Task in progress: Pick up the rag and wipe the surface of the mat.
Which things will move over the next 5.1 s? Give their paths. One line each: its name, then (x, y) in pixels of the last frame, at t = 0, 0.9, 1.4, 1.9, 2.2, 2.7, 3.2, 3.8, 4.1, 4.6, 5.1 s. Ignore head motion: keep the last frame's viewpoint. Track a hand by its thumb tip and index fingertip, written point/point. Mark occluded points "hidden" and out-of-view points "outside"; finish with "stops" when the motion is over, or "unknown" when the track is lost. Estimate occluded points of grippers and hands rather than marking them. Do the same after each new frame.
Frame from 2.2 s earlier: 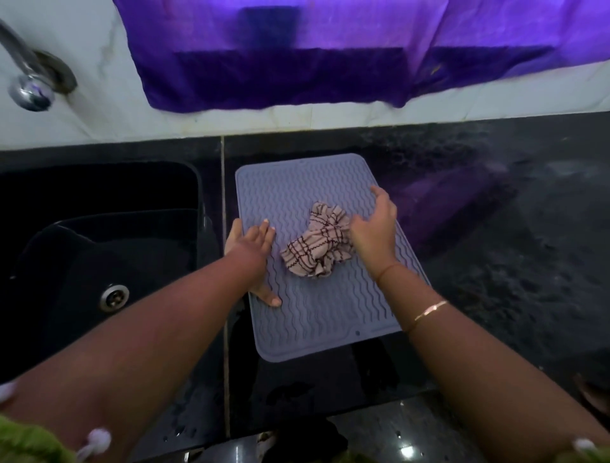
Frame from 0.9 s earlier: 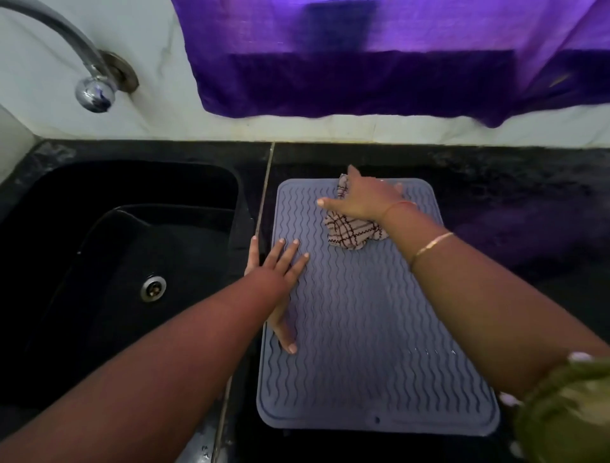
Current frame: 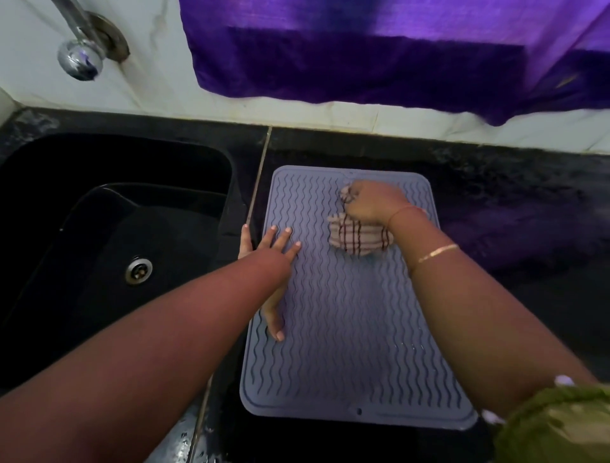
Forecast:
beige plaid rag: (360, 223) (347, 256) (364, 357) (364, 242) (359, 267) (350, 308) (346, 237) (332, 268) (346, 162) (342, 288) (360, 310)
left hand: (279, 327)/(293, 238) (276, 334)/(294, 235) (283, 332)/(294, 237) (274, 340)/(293, 288) (276, 341)/(296, 272) (278, 337)/(296, 282) (277, 337)/(298, 278) (275, 330)/(300, 267) (275, 338)/(300, 262) (279, 325)/(298, 264) (281, 325)/(297, 269)
right hand: (345, 205)/(350, 189) (336, 219)/(342, 207) (337, 351)/(338, 347) (394, 221)/(372, 192) (401, 233)/(429, 222) (334, 341)/(343, 312) (346, 236)/(357, 224) (343, 281)/(350, 265) (342, 186)/(343, 166) (330, 315)/(346, 305) (347, 279)/(357, 294)

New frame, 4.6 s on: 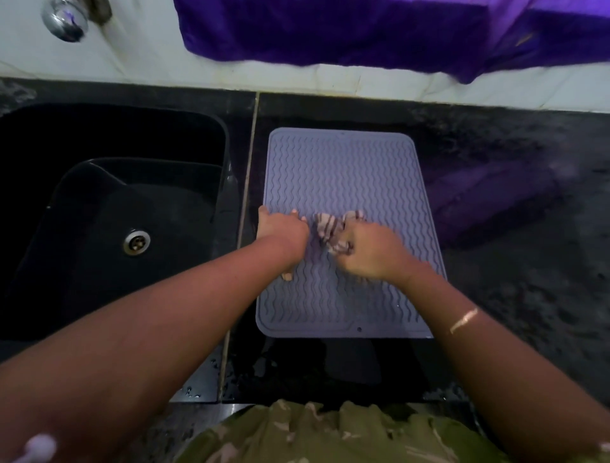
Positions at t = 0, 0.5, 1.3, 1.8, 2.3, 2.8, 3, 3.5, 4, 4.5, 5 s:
beige plaid rag: (339, 231) (358, 245) (357, 288) (411, 259) (376, 167) (372, 169) (350, 157) (373, 146) (375, 153) (386, 230) (384, 144)
left hand: (285, 268)/(297, 216) (288, 268)/(297, 220) (289, 283)/(303, 215) (287, 284)/(301, 220) (291, 280)/(303, 217) (310, 246)/(333, 191) (318, 222)/(331, 178) (310, 250)/(328, 177) stops
right hand: (331, 253)/(343, 247) (344, 221)/(354, 231) (350, 288)/(350, 288) (417, 243)/(405, 235) (403, 162)/(402, 151) (356, 157)/(364, 141) (339, 157)/(320, 138) (355, 145)/(351, 145) (363, 148)/(359, 137) (367, 260)/(354, 246) (371, 138)/(364, 120)

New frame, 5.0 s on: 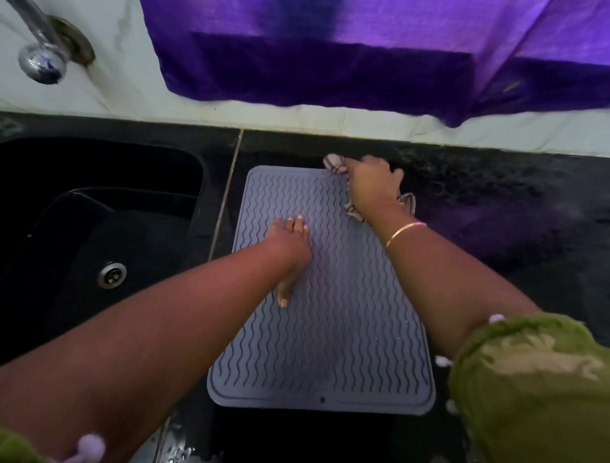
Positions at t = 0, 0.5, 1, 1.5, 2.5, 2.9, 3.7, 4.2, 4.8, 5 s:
beige plaid rag: (366, 187) (365, 238) (364, 329) (357, 222) (357, 257) (363, 295) (346, 205) (331, 208) (359, 203) (361, 244)
left hand: (278, 298)/(303, 219) (279, 298)/(304, 220) (281, 302)/(303, 220) (282, 303)/(307, 235) (279, 301)/(311, 230) (280, 300)/(305, 220) (280, 298)/(306, 215) (281, 301)/(310, 215) stops
right hand: (352, 181)/(346, 162) (344, 245)/(346, 217) (342, 347)/(343, 314) (337, 233)/(332, 212) (357, 278)/(344, 264) (363, 343)/(347, 326) (401, 185)/(397, 172) (317, 200)/(319, 176) (334, 194)/(359, 167) (341, 243)/(354, 210)

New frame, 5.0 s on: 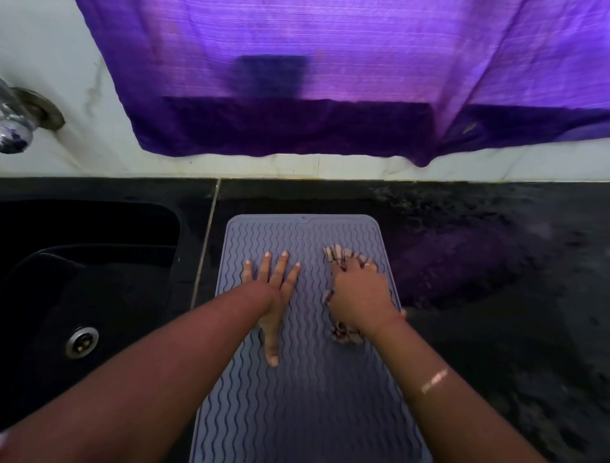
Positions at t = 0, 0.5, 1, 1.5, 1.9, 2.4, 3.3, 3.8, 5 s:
beige plaid rag: (347, 288) (339, 253) (352, 409) (350, 319) (342, 377) (374, 329) (343, 243) (355, 262) (394, 388)
left hand: (272, 362)/(295, 261) (288, 360)/(295, 260) (295, 358)/(294, 258) (293, 363)/(311, 287) (292, 362)/(309, 286) (291, 355)/(331, 273) (294, 359)/(331, 269) (295, 358)/(332, 267) (333, 350)/(333, 269)
right hand: (326, 290)/(336, 254) (324, 240)/(333, 215) (346, 423)/(341, 376) (338, 293)/(341, 273) (331, 396)/(342, 366) (373, 303)/(371, 295) (330, 239)/(334, 219) (353, 265)/(348, 239) (381, 359)/(357, 341)

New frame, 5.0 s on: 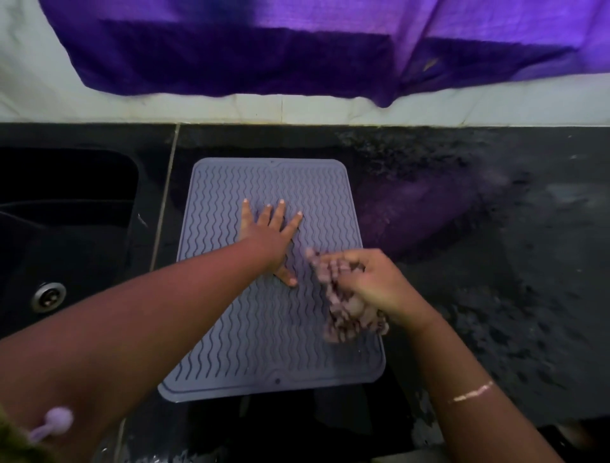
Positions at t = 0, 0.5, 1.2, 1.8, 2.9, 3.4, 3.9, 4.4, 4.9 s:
beige plaid rag: (347, 301) (324, 247) (325, 279) (323, 312) (343, 354) (332, 187) (321, 191) (350, 188) (352, 238)
left hand: (297, 282)/(296, 209) (304, 342)/(291, 248) (305, 346)/(290, 246) (304, 345)/(288, 246) (305, 345)/(286, 247) (305, 296)/(289, 238) (284, 270)/(292, 199) (286, 240)/(294, 196) (283, 239)/(293, 200)
right hand: (336, 278)/(314, 264) (312, 200)/(323, 198) (317, 299)/(322, 272) (319, 340)/(323, 306) (341, 349)/(335, 333) (353, 171)/(343, 172) (313, 202)/(306, 181) (338, 166)/(340, 162) (335, 263)/(348, 226)

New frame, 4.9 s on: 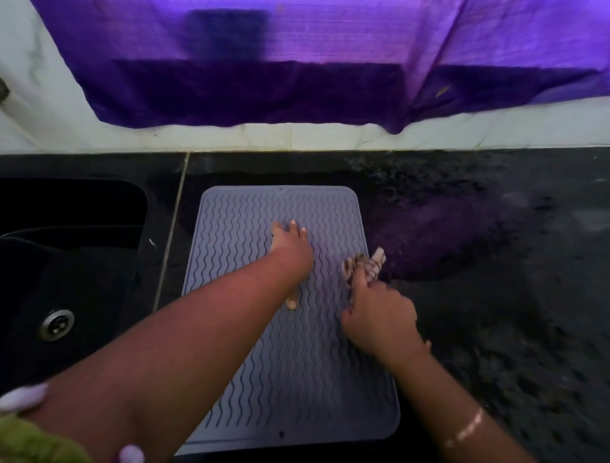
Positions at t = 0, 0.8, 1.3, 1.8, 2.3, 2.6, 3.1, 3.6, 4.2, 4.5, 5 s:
beige plaid rag: (363, 273) (359, 276) (361, 269) (371, 336) (340, 353) (347, 321) (360, 355) (353, 324) (343, 285) (347, 366) (332, 288)
left hand: (290, 271)/(301, 229) (286, 295)/(302, 231) (286, 284)/(300, 225) (295, 301)/(300, 226) (309, 343)/(308, 281) (310, 397)/(302, 289) (304, 415)/(302, 292) stops
right hand: (345, 300)/(359, 260) (344, 302)/(348, 263) (345, 255)/(352, 239) (351, 373)/(358, 327) (359, 316)/(395, 272) (311, 361)/(340, 307) (341, 398)/(370, 356) (339, 375)/(354, 334) (342, 300)/(354, 275) (342, 408)/(349, 367) (331, 311)/(341, 280)

